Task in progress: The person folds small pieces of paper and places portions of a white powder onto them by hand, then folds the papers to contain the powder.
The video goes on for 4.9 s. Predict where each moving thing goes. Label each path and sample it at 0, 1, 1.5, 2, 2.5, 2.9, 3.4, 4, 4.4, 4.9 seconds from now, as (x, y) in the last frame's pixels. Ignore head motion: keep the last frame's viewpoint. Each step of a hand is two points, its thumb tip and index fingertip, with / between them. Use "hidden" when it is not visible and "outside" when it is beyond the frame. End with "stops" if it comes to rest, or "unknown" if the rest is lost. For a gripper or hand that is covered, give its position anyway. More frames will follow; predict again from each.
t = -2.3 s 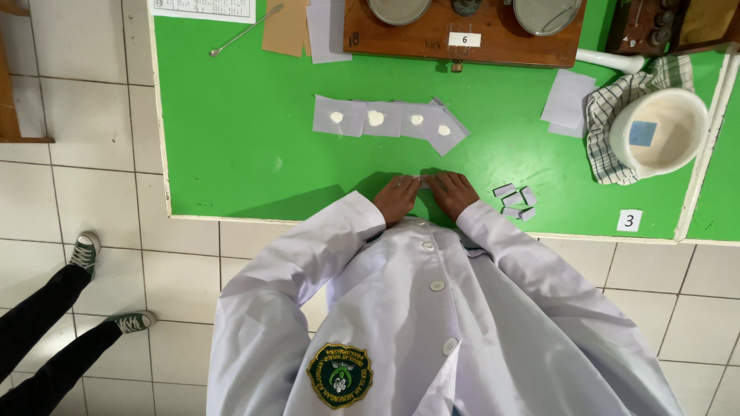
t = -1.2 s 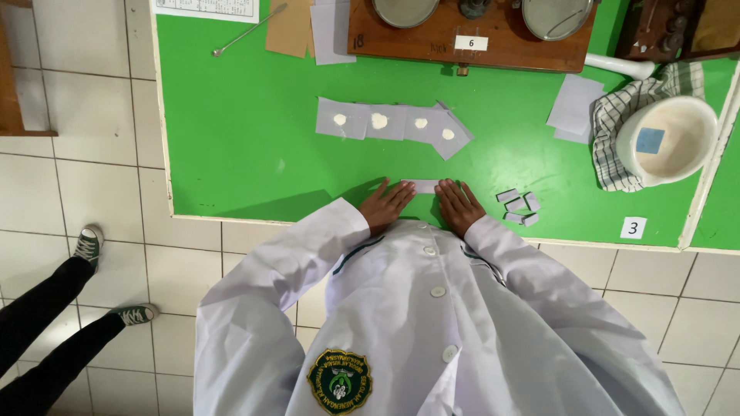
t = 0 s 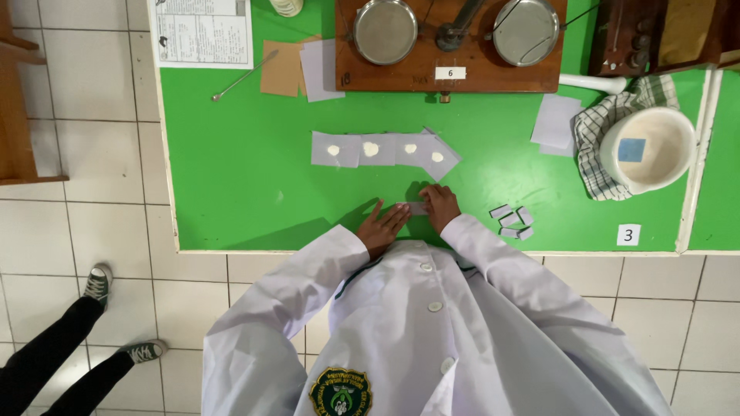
folded lilac paper packet: (417, 208) (416, 202) (418, 198) (410, 194) (411, 193) (410, 192) (410, 193) (411, 194) stops
left hand: (394, 226)/(411, 213) (408, 196)/(404, 197) (410, 199)/(412, 199) (414, 209)/(414, 199) (416, 211)/(414, 199) (416, 210)/(414, 201) (416, 213)/(418, 201) (417, 209)/(414, 196) (403, 195)/(410, 194) (402, 193)/(406, 198)

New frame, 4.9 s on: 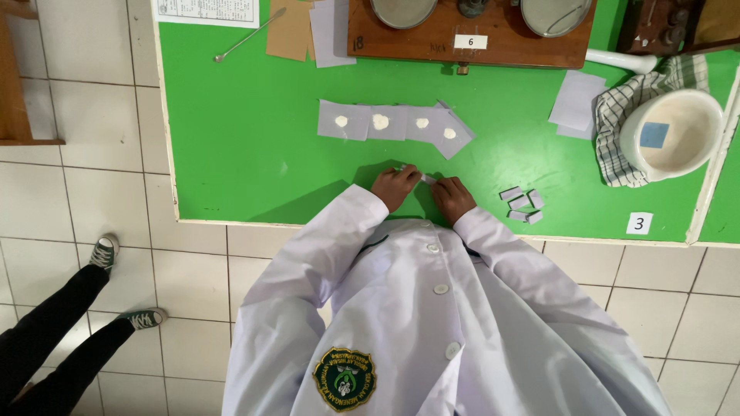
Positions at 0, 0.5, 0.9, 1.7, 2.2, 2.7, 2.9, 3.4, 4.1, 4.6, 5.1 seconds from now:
left hand: (411, 171)/(415, 177) (410, 170)/(416, 178) (424, 187)/(420, 186) (419, 196)/(429, 170) (418, 196)/(429, 171) (421, 198)/(433, 173) stops
right hand: (432, 187)/(433, 187) (432, 186)/(432, 183) (431, 187)/(431, 183) (430, 190)/(433, 186) (434, 194)/(435, 188) (429, 180)/(442, 176) (431, 181)/(443, 177) (430, 181)/(439, 179) (435, 180)/(438, 182) (439, 179)/(444, 176) (439, 182)/(441, 177)

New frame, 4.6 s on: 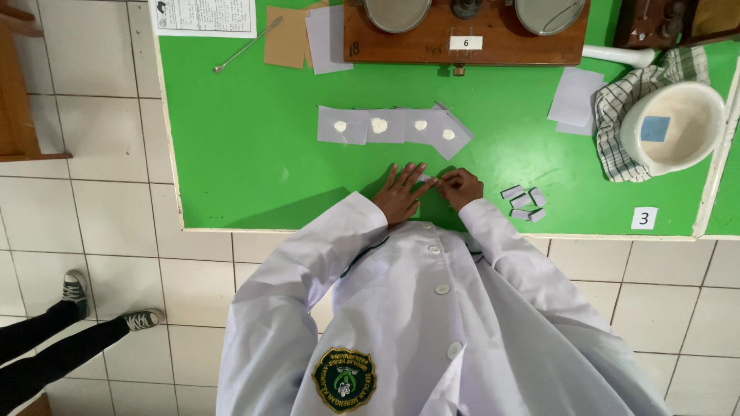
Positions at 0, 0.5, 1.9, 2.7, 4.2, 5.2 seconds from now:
folded lilac paper packet: (425, 178) (425, 180) (424, 177) (425, 178) (444, 219) (423, 194)
left hand: (419, 201)/(436, 180) (418, 200)/(435, 180) (416, 203)/(426, 176) (415, 203)/(424, 177) (450, 226)/(456, 214) (439, 195)/(434, 177)
right hand: (438, 183)/(442, 179) (438, 186)/(439, 180) (429, 184)/(431, 178) (431, 180)/(432, 176) (440, 214)/(438, 206) (428, 200)/(436, 185)

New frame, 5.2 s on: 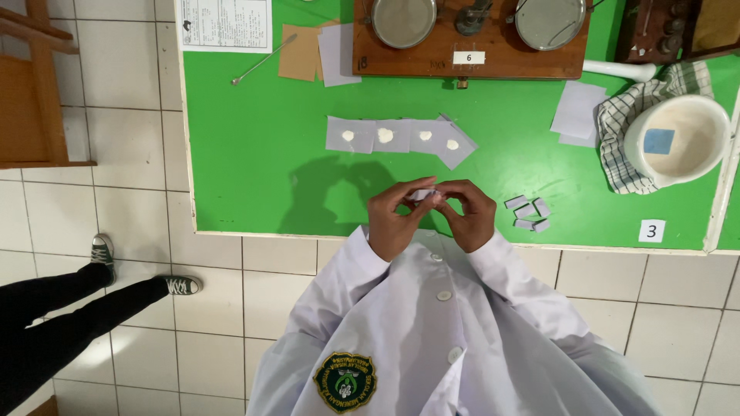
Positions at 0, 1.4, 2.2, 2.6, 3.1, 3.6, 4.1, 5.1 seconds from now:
left hand: (440, 195)/(434, 177) (432, 193)/(434, 180) (424, 199)/(433, 188) (425, 198)/(435, 189) (424, 200)/(433, 193) stops

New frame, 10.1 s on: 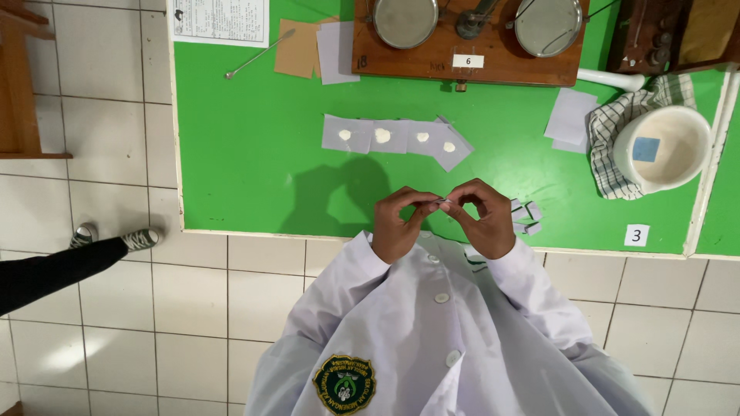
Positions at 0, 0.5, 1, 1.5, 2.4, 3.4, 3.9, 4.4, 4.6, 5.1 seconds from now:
folded lilac paper packet: (441, 201) (442, 205) (444, 207) (450, 217) (512, 187) stops
lilac paper with white powder: (450, 147) (450, 147) (450, 147) (450, 147) (450, 147) (464, 189) (445, 195) stops
left hand: (436, 203)/(437, 198) (444, 207)/(441, 203) (451, 212)/(447, 205) (451, 220)/(453, 217) (428, 187)/(432, 158) (446, 202)/(446, 184) (427, 212)/(426, 191) (428, 208)/(425, 192) (434, 217)/(426, 193) (431, 203)/(427, 192)
right hand: (442, 203)/(448, 197) (447, 208)/(451, 201) (457, 200)/(459, 201) (455, 216)/(456, 213) (446, 180)/(446, 168) (473, 204)/(472, 204) (459, 213)/(464, 205) (457, 211)/(463, 203) (460, 207)/(460, 205) (456, 203)/(462, 191)

